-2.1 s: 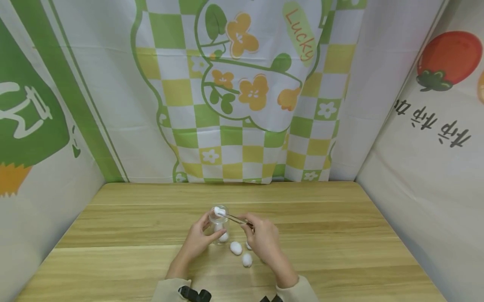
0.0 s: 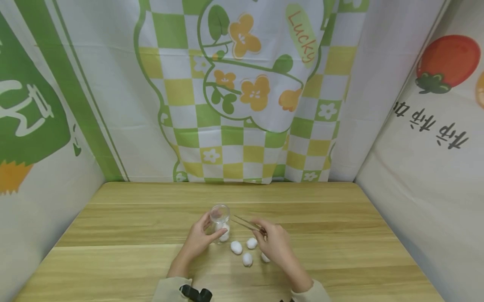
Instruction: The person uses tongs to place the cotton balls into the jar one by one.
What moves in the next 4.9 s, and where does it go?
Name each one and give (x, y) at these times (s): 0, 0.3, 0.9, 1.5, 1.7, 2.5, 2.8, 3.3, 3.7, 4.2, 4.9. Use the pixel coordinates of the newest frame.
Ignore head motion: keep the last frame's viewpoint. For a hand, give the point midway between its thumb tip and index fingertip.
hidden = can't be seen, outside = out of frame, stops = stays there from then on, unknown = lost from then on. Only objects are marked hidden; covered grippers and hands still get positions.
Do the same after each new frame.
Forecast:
metal tongs: (250, 225) (251, 230) (249, 241) (252, 248) (252, 248) (253, 249) (252, 251) (250, 251) (250, 250) (250, 247) (253, 238)
white cotton ball: (237, 247) (237, 247) (237, 247) (237, 247) (237, 247) (237, 247) (237, 247) (234, 248) (234, 247) (234, 244) (237, 233)
right hand: (246, 225) (247, 230) (247, 241) (250, 247) (250, 247) (250, 249) (249, 250) (247, 250) (247, 249) (248, 246) (250, 238)

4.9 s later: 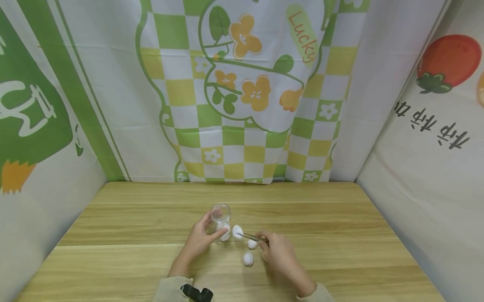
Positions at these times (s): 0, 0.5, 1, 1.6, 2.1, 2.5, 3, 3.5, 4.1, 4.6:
metal tongs: (253, 237) (255, 226) (256, 216) (256, 216) (252, 218) (251, 219) (248, 221) (248, 221) (256, 221) (260, 226)
white cotton ball: (237, 232) (239, 219) (239, 206) (238, 206) (234, 209) (233, 210) (230, 216) hidden hidden hidden
right hand: (251, 238) (252, 227) (252, 217) (252, 218) (249, 219) (247, 220) (245, 223) (246, 223) (252, 223) (256, 227)

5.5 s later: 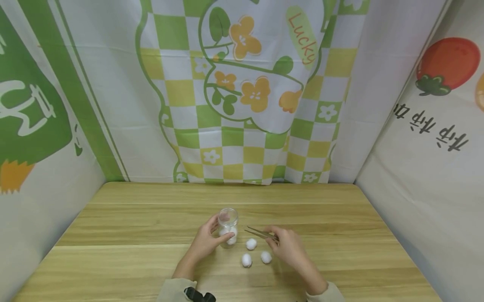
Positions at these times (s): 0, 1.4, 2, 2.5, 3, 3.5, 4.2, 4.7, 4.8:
metal tongs: (261, 233) (266, 240) (266, 243) (266, 244) (266, 245) (265, 245) (265, 239) (264, 231) (263, 229)
white cotton ball: (251, 244) (251, 244) (251, 244) (251, 244) (251, 244) (251, 245) (251, 239) (248, 229) (247, 227)
right hand: (258, 234) (264, 242) (264, 244) (264, 245) (263, 245) (262, 245) (263, 241) (261, 232) (261, 231)

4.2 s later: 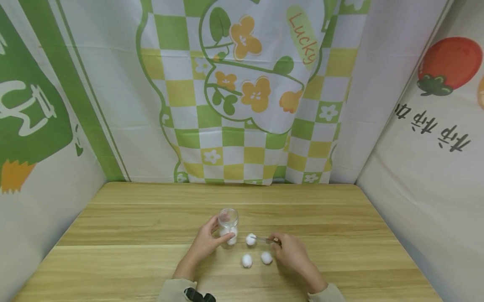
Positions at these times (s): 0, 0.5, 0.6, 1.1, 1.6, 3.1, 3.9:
metal tongs: (265, 240) (264, 231) (264, 230) (263, 224) (264, 220) (251, 222) (250, 222)
white cotton ball: (251, 240) (248, 230) (247, 228) (246, 221) (247, 216) (233, 216) hidden
right hand: (263, 241) (261, 233) (261, 231) (259, 226) (261, 223) (247, 225) (248, 225)

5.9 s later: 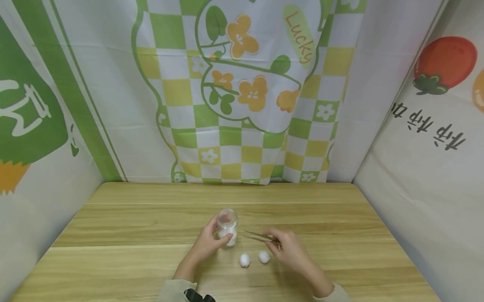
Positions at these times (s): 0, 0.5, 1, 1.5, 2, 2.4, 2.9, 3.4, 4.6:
metal tongs: (260, 237) (267, 242) (274, 245) (278, 250) (281, 253) (281, 255) (279, 257) (277, 258) (274, 247)
white cotton ball: (264, 257) (264, 257) (264, 257) (264, 257) (264, 257) (264, 257) (264, 257) (262, 259) (260, 246)
right hand: (257, 237) (263, 242) (270, 245) (274, 249) (277, 252) (277, 254) (275, 256) (272, 257) (270, 246)

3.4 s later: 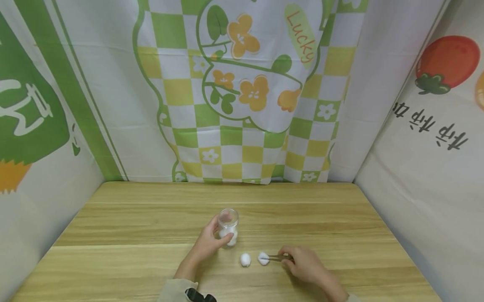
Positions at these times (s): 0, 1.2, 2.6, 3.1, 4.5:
metal tongs: (278, 258) (275, 247) (263, 220) (258, 218) (249, 222)
white cotton ball: (263, 258) (260, 246) (247, 215) (242, 212) (234, 217)
right hand: (273, 257) (271, 246) (258, 221) (253, 220) (245, 223)

